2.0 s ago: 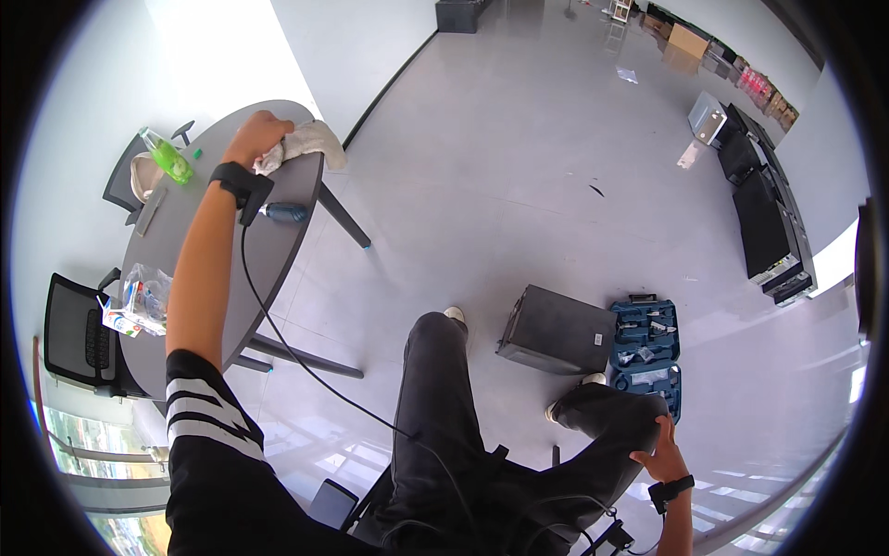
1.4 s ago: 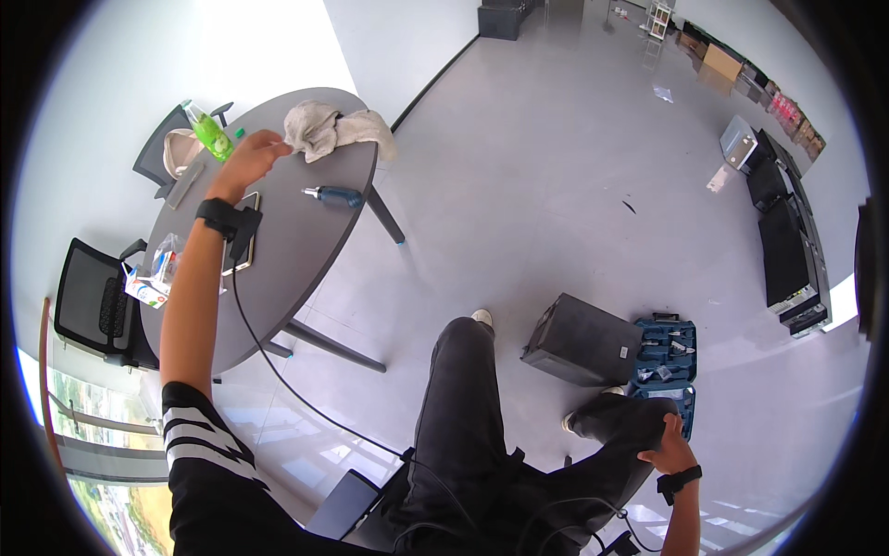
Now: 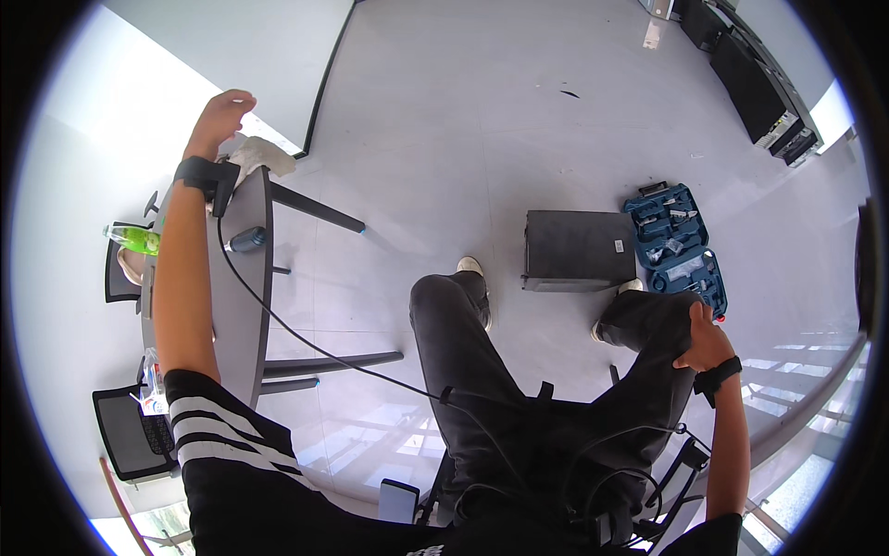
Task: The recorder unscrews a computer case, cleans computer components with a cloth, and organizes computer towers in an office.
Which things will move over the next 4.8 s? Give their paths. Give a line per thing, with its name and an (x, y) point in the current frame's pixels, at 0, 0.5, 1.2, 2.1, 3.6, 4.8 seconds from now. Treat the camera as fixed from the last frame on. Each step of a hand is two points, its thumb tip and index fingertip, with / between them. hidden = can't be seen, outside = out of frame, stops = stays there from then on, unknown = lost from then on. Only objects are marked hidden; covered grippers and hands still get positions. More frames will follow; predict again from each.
beige cloth towel: (261, 157) (227, 174) (337, 74) (571, 217) (465, 181) (524, 210)
left hand: (230, 113)/(232, 108) (194, 194)/(196, 197) outside (536, 233)/(502, 197) (402, 29)/(440, 43) outside/(419, 16)
right hand: (678, 364)/(695, 307) (674, 359)/(691, 300) (618, 289)/(628, 221) (745, 178)/(739, 176) (531, 402)/(516, 362) (654, 292)/(619, 280)

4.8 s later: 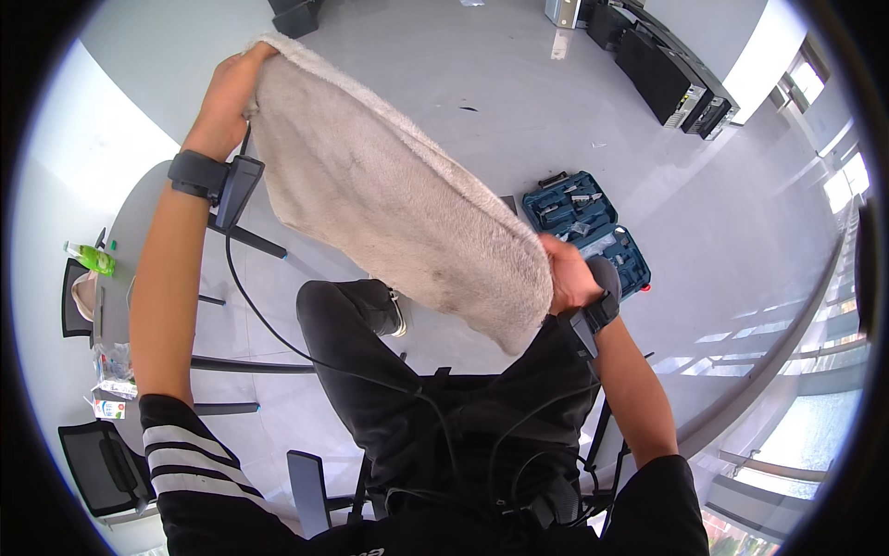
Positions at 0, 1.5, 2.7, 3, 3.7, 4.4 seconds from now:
beige cloth towel: (396, 195) (566, 230) (490, 226) (463, 238) (507, 226) (451, 246)
black computer tower: hidden (468, 231) (443, 238) (457, 228) (450, 232) (464, 221)
left hand: (282, 35)/(292, 50) (415, 239)/(412, 248) (409, 219)/(416, 246) (409, 216)/(419, 241) (414, 221)/(420, 243) (420, 227)/(424, 238)
right hand: (522, 243)/(489, 241) (595, 198)/(588, 191) (464, 254)/(466, 223) (430, 278)/(421, 246) (504, 238)/(507, 212) (463, 259)/(456, 238)

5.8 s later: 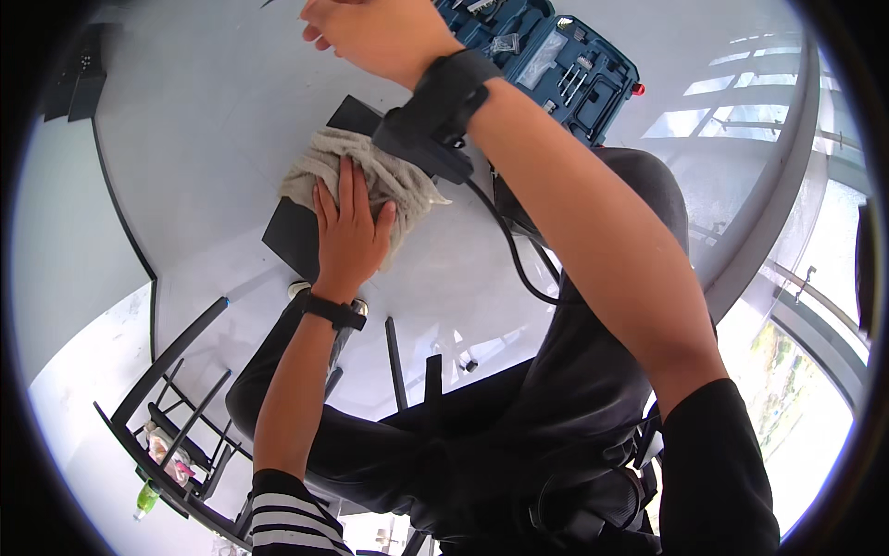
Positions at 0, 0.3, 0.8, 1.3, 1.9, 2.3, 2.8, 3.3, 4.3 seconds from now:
beige cloth towel: (364, 181) (376, 168) (349, 220) (385, 195) (339, 239) (343, 228) (358, 185) (342, 229) hidden
left hand: (387, 204)/(351, 168) (396, 175)/(362, 142) (338, 262)/(305, 240) (372, 163)/(353, 133) (336, 273)/(309, 247) (334, 226)/(308, 204) (387, 184)/(370, 154) (351, 269)/(324, 240) (447, 253)/(444, 217)
right hand: (317, 12)/(307, 26) outside/(312, 0) outside (335, 14)/(322, 23) outside (302, 24)/(294, 29) (294, 87)/(285, 87) (305, 100)/(306, 98) unknown

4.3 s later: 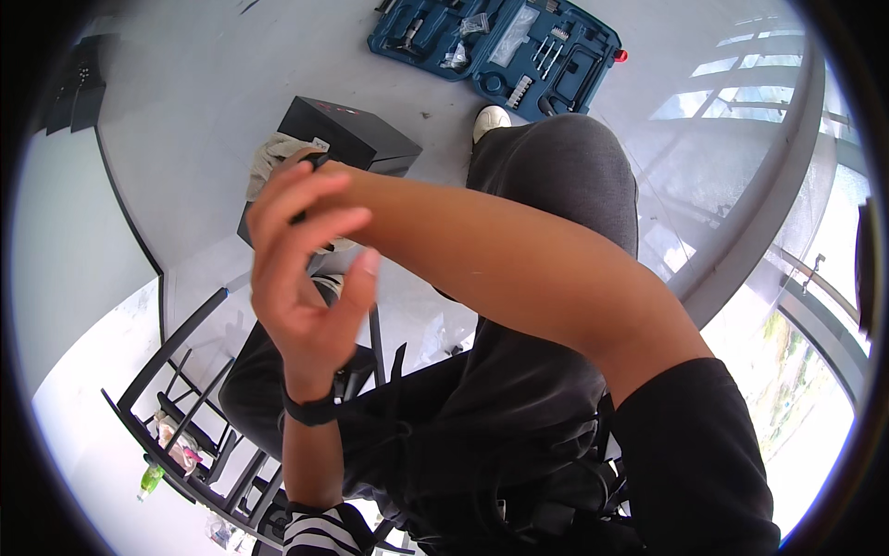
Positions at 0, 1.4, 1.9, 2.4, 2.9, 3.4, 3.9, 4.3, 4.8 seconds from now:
beige cloth towel: hidden (321, 214) (328, 182) (333, 173) (318, 216) (318, 237) (320, 237) (338, 232) (349, 238)
black computer tower: (340, 150) (340, 150) (340, 150) (340, 150) (340, 150) (340, 150) (340, 150) (272, 207) (290, 212)
left hand: (353, 236)/(345, 201) (226, 212)/(226, 201) (345, 177)/(320, 156) (316, 137)/(288, 119) (277, 215)/(254, 202) (255, 228)/(251, 226) (251, 226)/(279, 213) (304, 249)/(324, 252) (340, 246)/(357, 227)

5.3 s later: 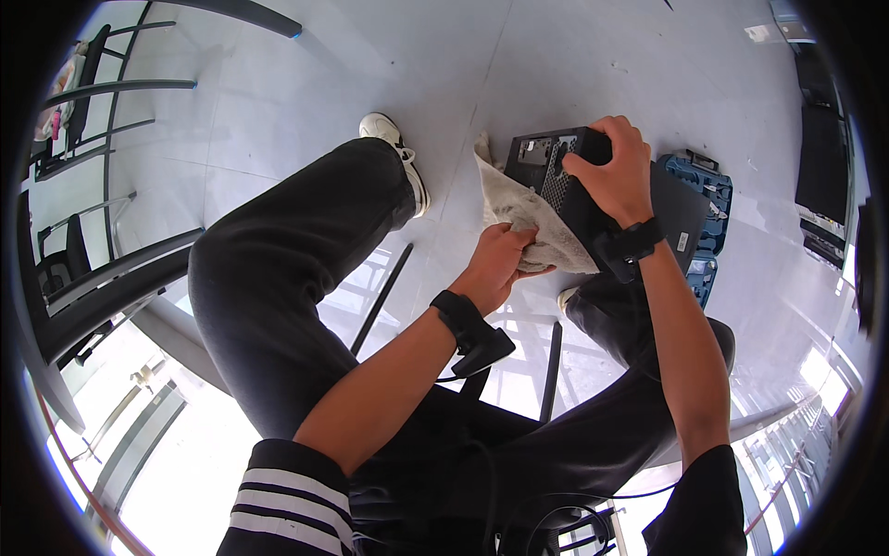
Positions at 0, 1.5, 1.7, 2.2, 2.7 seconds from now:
beige cloth towel: (525, 218) (531, 243) hidden hidden hidden
left hand: (530, 224)/(546, 226) (556, 344)/(533, 179) unknown
right hand: (571, 155)/(591, 131) (675, 188)/(675, 168) (664, 186)/(661, 170) (661, 188)/(660, 174) (653, 188)/(650, 178)

